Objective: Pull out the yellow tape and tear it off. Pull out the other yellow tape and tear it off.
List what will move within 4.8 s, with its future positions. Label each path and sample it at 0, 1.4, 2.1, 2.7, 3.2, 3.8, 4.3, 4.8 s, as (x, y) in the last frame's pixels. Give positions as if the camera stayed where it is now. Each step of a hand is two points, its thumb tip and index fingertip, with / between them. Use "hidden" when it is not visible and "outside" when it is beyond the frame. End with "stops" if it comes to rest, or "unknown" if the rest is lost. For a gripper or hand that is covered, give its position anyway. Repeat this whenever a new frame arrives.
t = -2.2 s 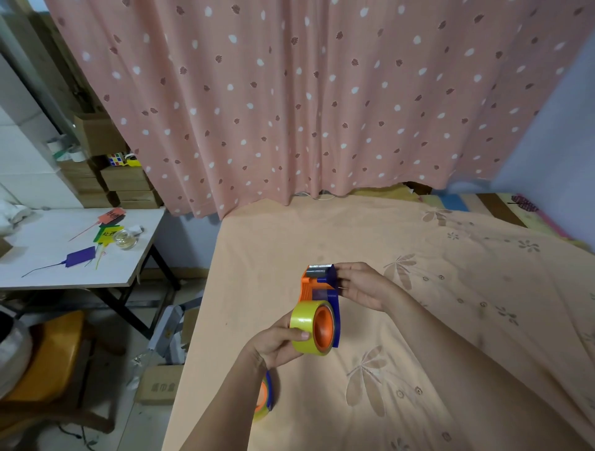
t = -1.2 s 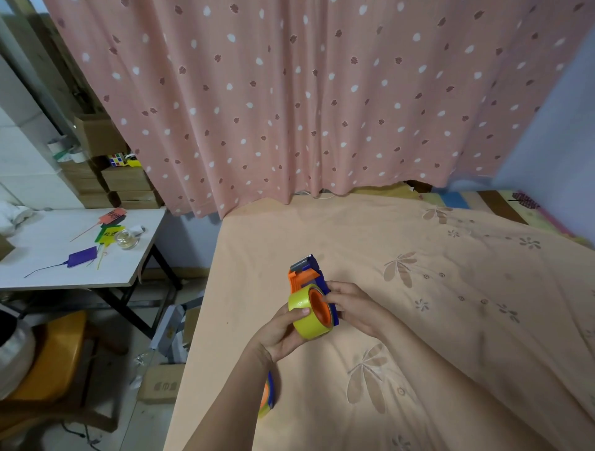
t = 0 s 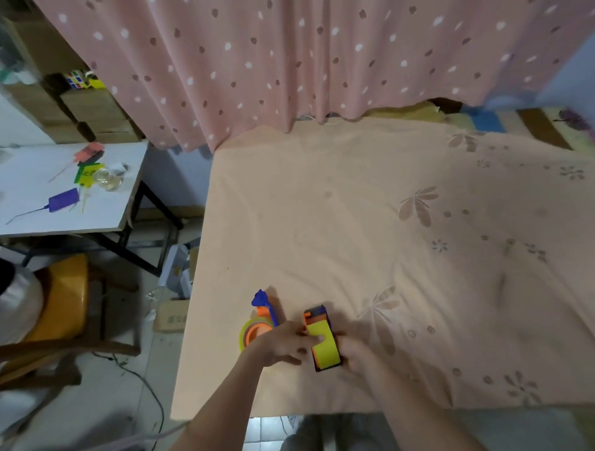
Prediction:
orange and blue dispenser with yellow tape: (322, 338) (316, 324) stops
orange and blue dispenser with yellow tape: (259, 325) (259, 325) (259, 325) (259, 325) (261, 329) (264, 304) (285, 244) (299, 226)
left hand: (325, 337)/(319, 336) (313, 325)/(308, 319) (316, 328)/(318, 318) (297, 316)/(298, 318) (243, 336)/(238, 337) (243, 311)/(247, 313) (286, 256)/(290, 245) (314, 238)/(295, 221)
right hand: (321, 343)/(319, 338) (329, 317)/(326, 322) (325, 310)/(324, 324) (324, 296)/(328, 299) (267, 317)/(280, 306) (269, 310)/(275, 305) (295, 260)/(284, 256) (317, 210)/(312, 208)

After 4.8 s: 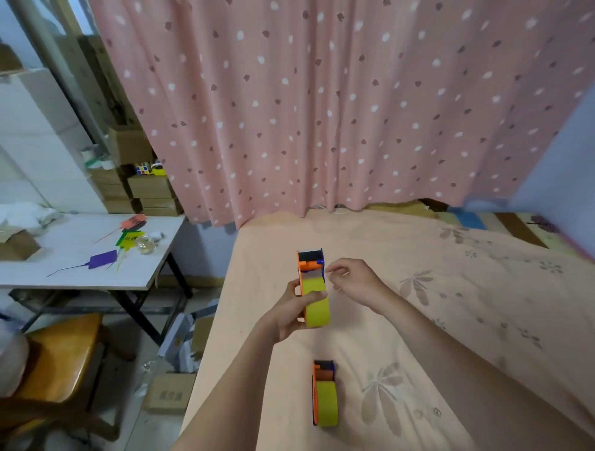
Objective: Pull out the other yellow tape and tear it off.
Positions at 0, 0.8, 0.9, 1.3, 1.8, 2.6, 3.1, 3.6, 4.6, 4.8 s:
orange and blue dispenser with yellow tape: (313, 289) (321, 298) (322, 297) (326, 300) (325, 298) (322, 293) (324, 294) (328, 298) (327, 304) (326, 307)
left hand: (327, 295)/(310, 284) (334, 294)/(325, 288) (334, 295)/(324, 290) (339, 303)/(324, 291) (335, 295)/(324, 289) (333, 293)/(320, 285) (337, 307)/(320, 285) (343, 314)/(321, 285) (335, 327)/(327, 292) (330, 334)/(328, 294)
right hand: (330, 274)/(325, 272) (319, 284)/(320, 286) (321, 282)/(322, 284) (328, 270)/(329, 276) (327, 268)/(329, 274) (339, 252)/(332, 260) (341, 244)/(337, 255) (342, 246)/(336, 249) (338, 242)/(338, 246) (340, 239)/(340, 244)

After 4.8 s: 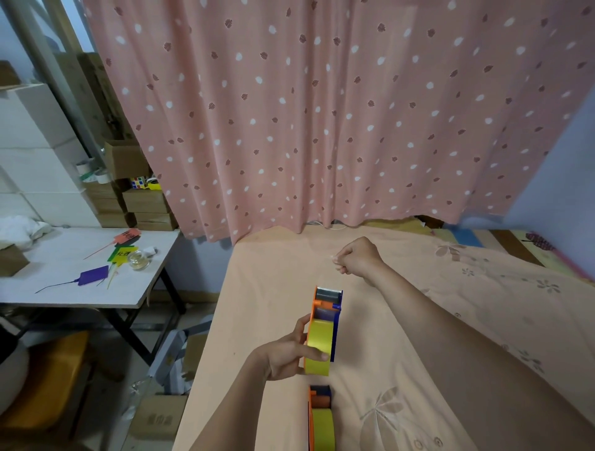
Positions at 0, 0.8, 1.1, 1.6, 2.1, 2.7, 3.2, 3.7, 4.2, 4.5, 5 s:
orange and blue dispenser with yellow tape: (323, 332) (317, 327) (315, 312) (316, 307) (330, 307) (283, 326) (267, 380) (273, 416) stops
left hand: (327, 362)/(325, 318) (321, 324)/(327, 316) (309, 303)/(324, 306) (310, 295)/(326, 301) (328, 291)/(337, 293) (284, 306)/(300, 319) (267, 371)/(263, 386) (264, 407)/(262, 420) (274, 409)/(274, 417) (277, 416)/(275, 427) (270, 421)/(269, 432)
right hand: (338, 261)/(337, 265) (346, 272)/(335, 268) (327, 278)/(324, 278) (332, 263)/(325, 274) (335, 293)/(325, 286) (289, 327)/(280, 318) (265, 380)/(266, 377) (276, 404)/(275, 403) (279, 409)/(280, 400) (281, 408)/(278, 410) (276, 408)/(272, 406)

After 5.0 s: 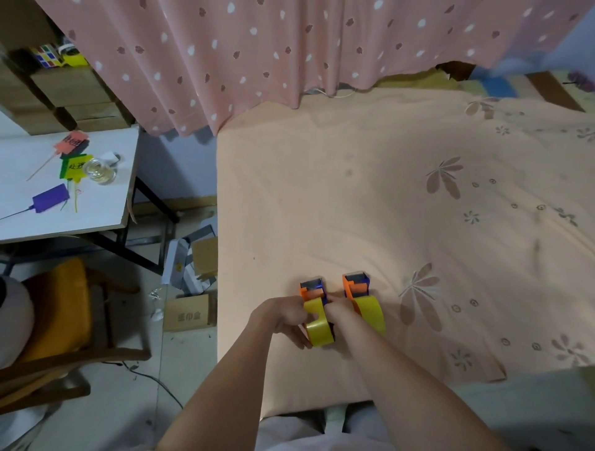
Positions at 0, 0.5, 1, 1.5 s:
left hand: (314, 319)/(317, 329) (319, 318)/(318, 327) (322, 314)/(318, 326) (320, 297)/(305, 309)
right hand: (316, 305)/(311, 303) (328, 301)/(323, 304) (319, 310)/(320, 308) (324, 294)/(323, 299)

